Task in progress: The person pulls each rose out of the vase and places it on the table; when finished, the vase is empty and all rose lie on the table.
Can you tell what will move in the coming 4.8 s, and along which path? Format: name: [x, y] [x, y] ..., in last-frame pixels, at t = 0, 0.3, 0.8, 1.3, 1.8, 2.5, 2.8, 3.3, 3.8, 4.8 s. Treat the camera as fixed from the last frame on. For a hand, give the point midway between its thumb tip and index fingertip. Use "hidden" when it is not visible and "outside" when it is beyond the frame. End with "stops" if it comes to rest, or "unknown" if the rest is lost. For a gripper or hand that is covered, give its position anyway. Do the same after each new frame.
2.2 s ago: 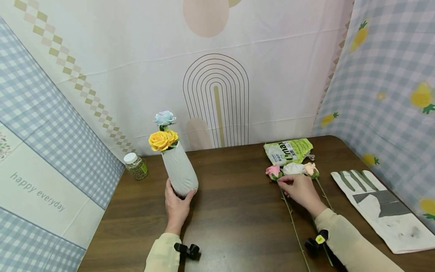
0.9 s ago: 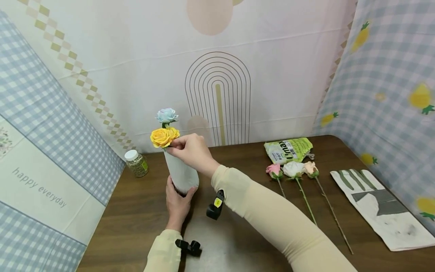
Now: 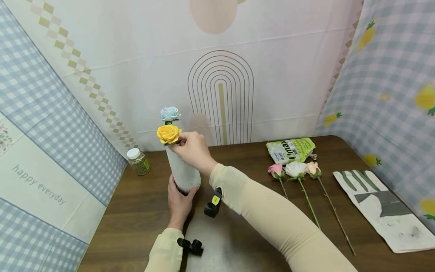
yellow rose: [168, 134] [176, 129] [178, 123] [178, 124] [186, 115] [226, 104] [263, 100] [294, 128] [292, 146] [258, 151]
right hand: [174, 146] [178, 142] [177, 140] [177, 139] [181, 130] [211, 113] [244, 108] [274, 137] [276, 158] [264, 169]

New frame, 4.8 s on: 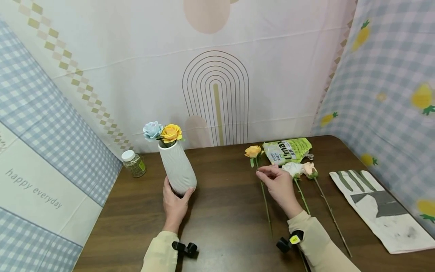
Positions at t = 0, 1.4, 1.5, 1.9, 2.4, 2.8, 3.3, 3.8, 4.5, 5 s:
yellow rose: [253, 152] [256, 172] stops
right hand: [259, 170] [260, 189] [260, 190] [261, 190] [261, 190] [261, 190] [258, 178] [212, 149] [170, 139] [170, 138]

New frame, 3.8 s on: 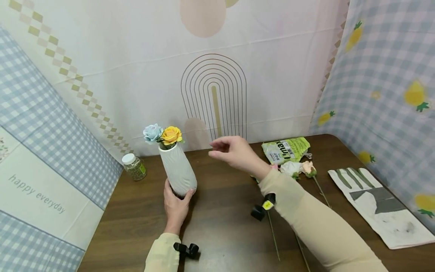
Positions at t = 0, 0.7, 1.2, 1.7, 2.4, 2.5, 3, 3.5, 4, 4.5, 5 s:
yellow rose: [171, 135] [171, 135] [172, 134] [174, 131] [172, 138] [170, 138] [170, 135] [179, 128] [177, 121] [182, 119] [185, 122]
right hand: [212, 150] [170, 140] [170, 140] [171, 136] [174, 145] [173, 146] [174, 147] [178, 138] [178, 132] stops

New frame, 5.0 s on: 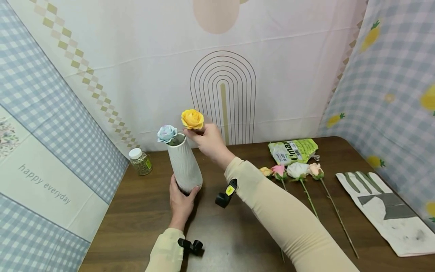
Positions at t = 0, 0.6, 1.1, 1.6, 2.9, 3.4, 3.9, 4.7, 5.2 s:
yellow rose: [192, 119] [192, 116] [206, 112] [273, 111] [262, 147] [250, 156] [248, 167] [248, 175] [248, 175]
right hand: [186, 130] [186, 129] [196, 122] [253, 115] [263, 160] [254, 171] [251, 180] [250, 187] [250, 187]

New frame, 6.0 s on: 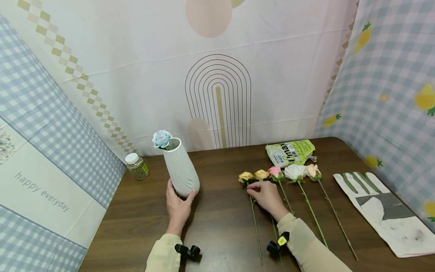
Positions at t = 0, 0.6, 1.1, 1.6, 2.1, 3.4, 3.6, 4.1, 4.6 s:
light blue rose: [162, 139] [162, 139] [162, 139] [162, 139] [163, 138] [164, 135] [163, 133] [166, 128] [171, 133]
right hand: [248, 189] [251, 177] [214, 149] [173, 147] [168, 147] [167, 145] [166, 142] [168, 137] [174, 147]

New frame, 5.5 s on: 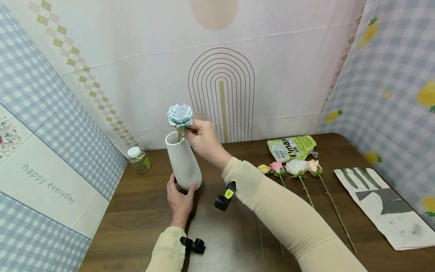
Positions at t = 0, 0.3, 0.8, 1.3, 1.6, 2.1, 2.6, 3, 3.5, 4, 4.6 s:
light blue rose: [180, 116] [201, 109] [233, 107] [271, 102] [282, 99] [249, 126] [227, 150] [226, 164] [226, 169] stops
right hand: [179, 129] [192, 121] [217, 114] [249, 108] [263, 113] [246, 142] [236, 166] [229, 179] [227, 184] stops

